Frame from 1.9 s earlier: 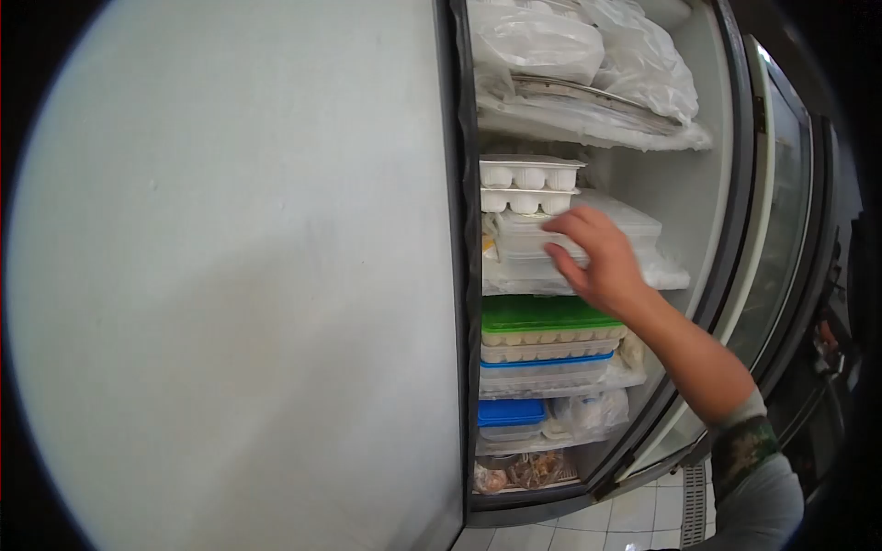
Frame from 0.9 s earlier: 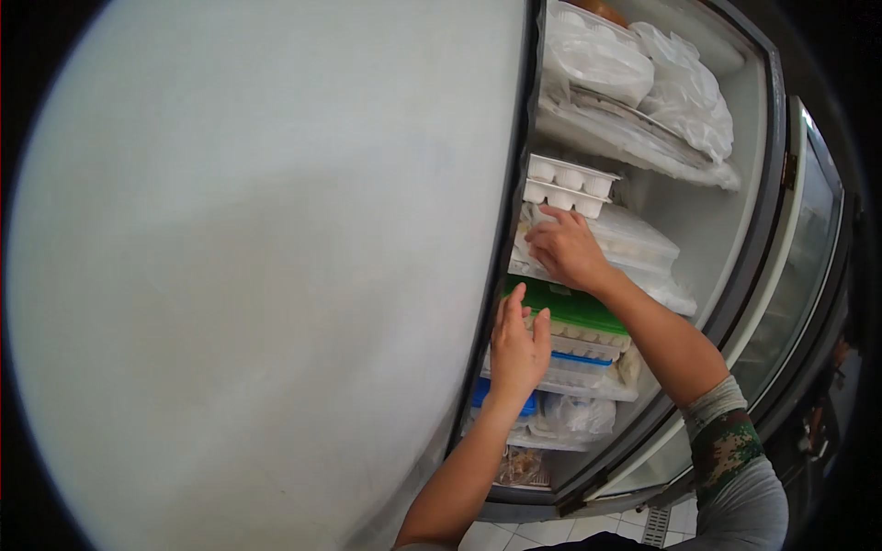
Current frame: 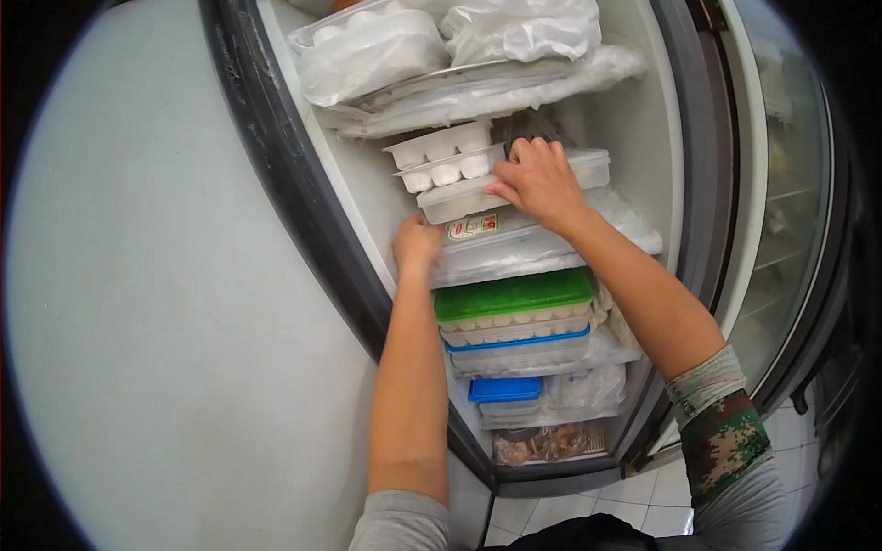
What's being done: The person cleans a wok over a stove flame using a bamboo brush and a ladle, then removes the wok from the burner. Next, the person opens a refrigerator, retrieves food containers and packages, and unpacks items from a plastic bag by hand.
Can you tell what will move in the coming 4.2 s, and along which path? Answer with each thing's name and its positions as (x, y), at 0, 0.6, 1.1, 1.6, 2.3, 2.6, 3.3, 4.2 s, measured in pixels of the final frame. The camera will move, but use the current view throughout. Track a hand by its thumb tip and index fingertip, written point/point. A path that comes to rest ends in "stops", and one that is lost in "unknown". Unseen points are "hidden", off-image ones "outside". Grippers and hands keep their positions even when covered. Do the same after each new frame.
yellow Toblerone chocolate box: hidden (423, 282) (442, 421) outside hidden hidden hidden hidden
small clear bag of green-wrapped sweets: hidden (420, 263) (437, 390) outside hidden hidden hidden hidden
flat translucent lidded container: (513, 185) (518, 202) (518, 202) hidden hidden hidden hidden hidden
left hand: (427, 224)/(416, 220) (395, 289)/(393, 283) (415, 465)/(424, 456) outside unknown
right hand: (492, 192)/(507, 179) (498, 249)/(505, 235) (451, 353)/(428, 365) (500, 542)/outside unknown

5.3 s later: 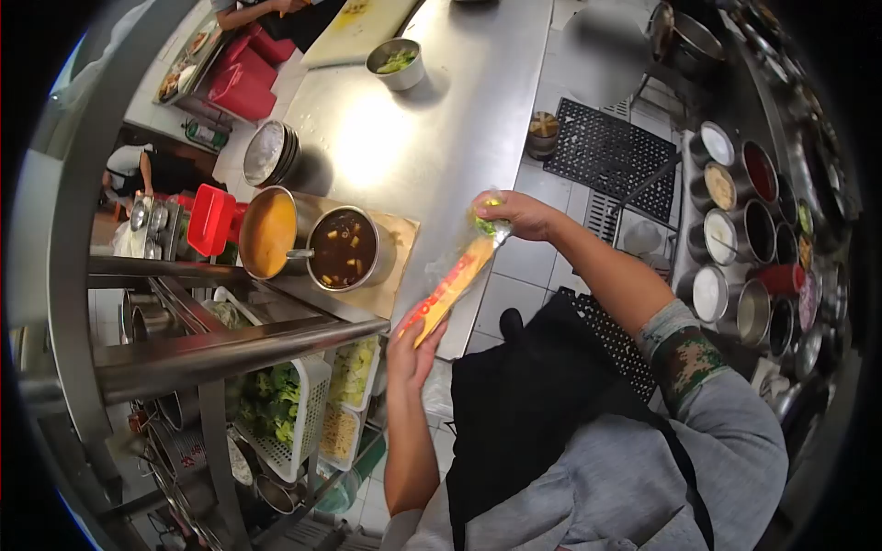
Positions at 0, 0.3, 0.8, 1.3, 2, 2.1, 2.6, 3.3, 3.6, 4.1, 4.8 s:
yellow Toblerone chocolate box: (445, 292) (464, 265) (448, 296) (456, 266) (478, 265) (475, 262) (437, 312) (442, 319) (427, 284) (441, 262) (411, 276)
small clear bag of green-wrapped sweets: (484, 225) (466, 206) (451, 185) (448, 158) (448, 158) (448, 158) (448, 158) (448, 158) (455, 147) (457, 142) (457, 183)
left hand: (420, 319)/(425, 303) (455, 292)/(460, 281) (439, 327)/(452, 310) (424, 305)/(452, 288) (498, 275)/(486, 274) (496, 268)/(483, 266) (415, 285)/(441, 286) (446, 295)/(447, 309) (429, 255)/(429, 260) (445, 234)/(437, 236) (446, 233)/(440, 220)
right hand: (478, 215)/(471, 216) (455, 203)/(451, 202) (448, 141)/(443, 121) (459, 216)/(436, 202) (463, 203)/(478, 207) (460, 200)/(473, 203) (486, 192)/(488, 192) (500, 177)/(500, 169) (438, 191)/(425, 178) (453, 166)/(448, 165) (484, 198)/(469, 185)

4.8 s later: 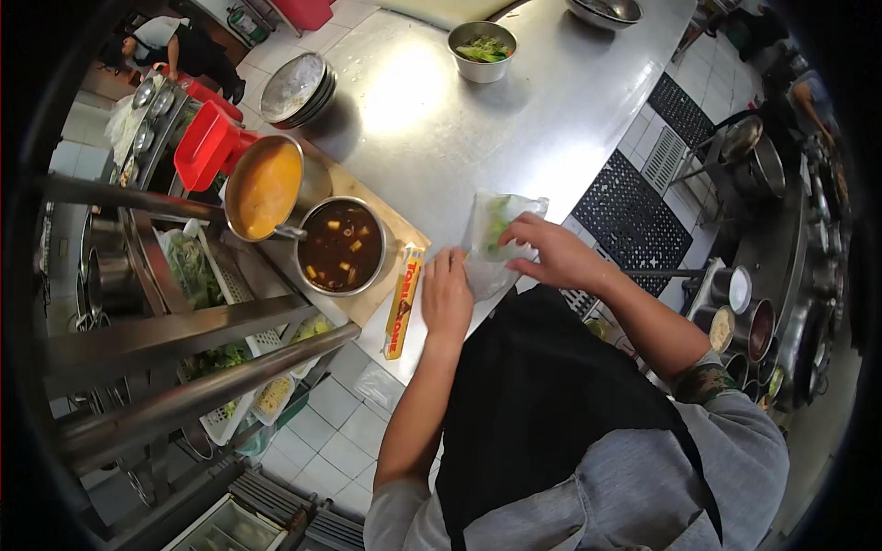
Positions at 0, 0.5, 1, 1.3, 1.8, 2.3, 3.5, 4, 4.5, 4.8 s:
small clear bag of green-wrapped sweets: (496, 237) (473, 255) (552, 228) hidden hidden hidden hidden hidden hidden hidden
left hand: (458, 274)/(458, 257) (460, 323)/(455, 322) (525, 309)/(515, 303) (642, 201)/(630, 195) (713, 87)/(707, 88) (749, 57)/(743, 55) outside outside outside outside
right hand: (516, 267)/(508, 246) (472, 289)/(466, 266) (598, 220)/(584, 198) (699, 79)/(687, 64) (744, 111)/(741, 113) (756, 96)/(753, 97) outside outside outside outside

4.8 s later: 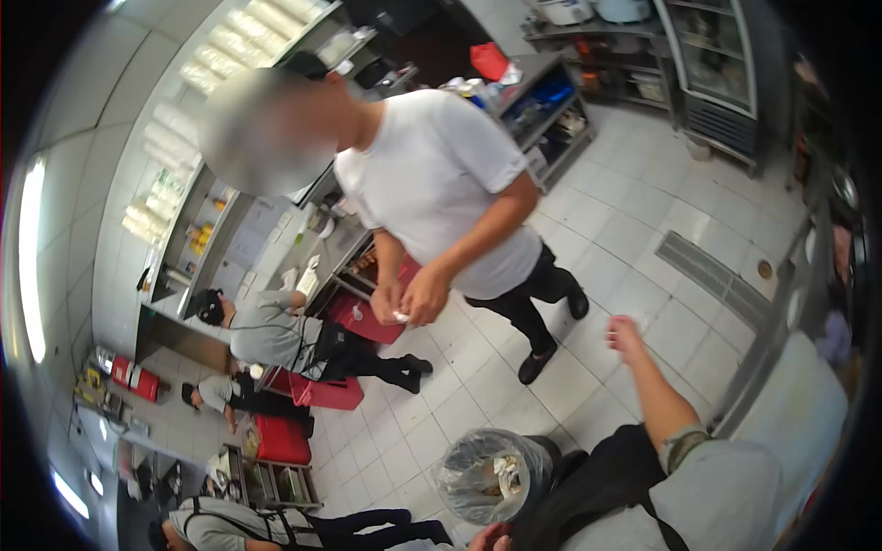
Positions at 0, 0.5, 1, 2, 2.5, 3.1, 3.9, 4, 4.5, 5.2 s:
large clear zip bag: hidden hidden hidden hidden hidden hidden (373, 77) (380, 71) (441, 102) (584, 169)
left hand: (505, 540)/(497, 527) (514, 374)/(508, 364) (511, 263)/(508, 255) (488, 112)/(485, 111) (418, 93)/(417, 95) (401, 97)/(397, 98) (357, 76)/(357, 76) (369, 69)/(367, 69) (448, 99)/(448, 98) (634, 179)/(616, 196)
right hand: (612, 324)/(612, 321) (658, 272)/(658, 273) (628, 230)/(629, 233) (628, 159)/(627, 160) (599, 130)/(601, 132) (578, 147)/(579, 150) (560, 127)/(562, 129) (545, 123)/(547, 125) (478, 126)/(471, 139) (553, 169)/(560, 173)

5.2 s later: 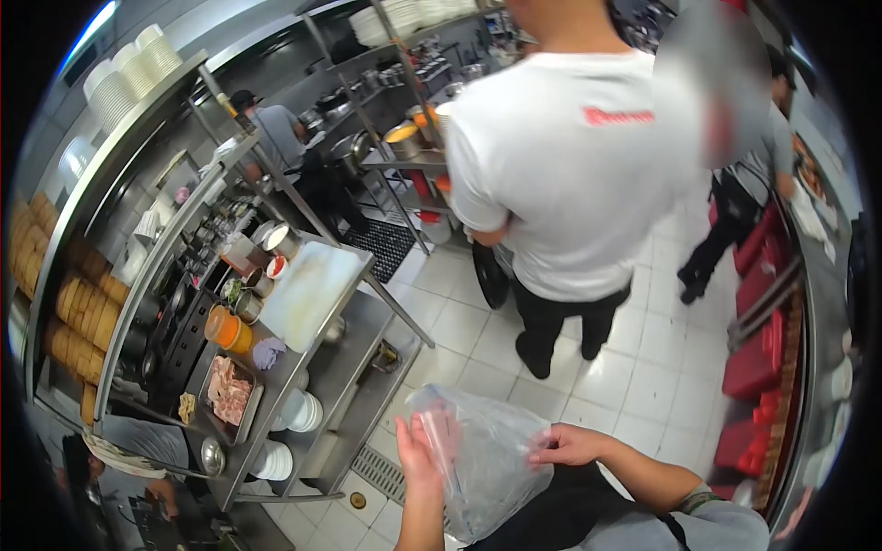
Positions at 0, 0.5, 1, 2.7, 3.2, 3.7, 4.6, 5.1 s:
yellow Toblerone chocolate box: hidden hidden hidden hidden hidden hidden (472, 36) (489, 43)
large clear zip bag: (480, 457) (411, 339) (369, 209) (309, 167) (348, 124) (376, 100) (427, 59) (445, 45)
left hand: (397, 419)/(428, 405) (417, 383)/(405, 369) (344, 233)/(340, 227) (296, 164)/(296, 172) (341, 129)/(341, 128) (369, 103)/(370, 104) (428, 60)/(428, 60) (443, 44)/(443, 46)
right hand: (533, 459)/(526, 462) (404, 316)/(410, 322) (368, 154)/(370, 157) (303, 146)/(299, 149) (351, 116)/(352, 116) (382, 94)/(382, 94) (469, 49)/(471, 50) (497, 48)/(499, 49)

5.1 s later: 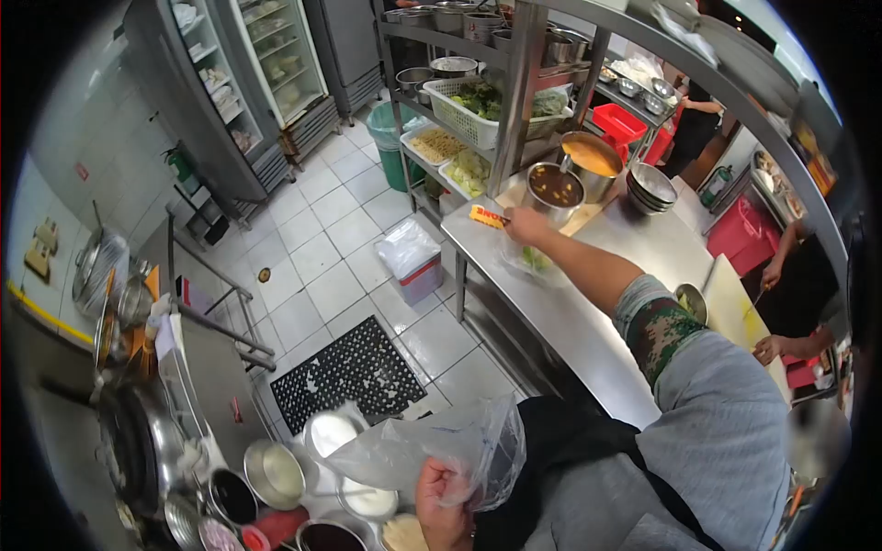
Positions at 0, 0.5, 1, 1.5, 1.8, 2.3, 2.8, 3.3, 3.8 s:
yellow Toblerone chocolate box: (502, 222) (474, 188) (368, 181) (323, 143) (353, 140) (450, 136) (527, 143) hidden hidden
small clear bag of green-wrapped sweets: (533, 259) (533, 259) (533, 259) (533, 259) (533, 259) (533, 259) (544, 259) (499, 205) hidden
large clear zip bag: (441, 448) (358, 262) (347, 165) (325, 133) (362, 137) (445, 167) (513, 179) (504, 171) (480, 167)
left hand: (451, 469)/(449, 465) (369, 259)/(367, 263) (359, 181)/(352, 181) (331, 147)/(331, 143) (358, 133)/(360, 134) (454, 135)/(454, 139) (527, 146)/(528, 151) (514, 159)/(515, 163) (481, 149)/(482, 153)
right hand: (509, 226)/(509, 219) (487, 217)/(487, 208) (365, 202)/(362, 212) (325, 155)/(326, 155) (346, 166)/(349, 163) (508, 160)/(526, 155) (559, 263)/(570, 253) (514, 182)/(503, 197) (501, 154)/(498, 153)

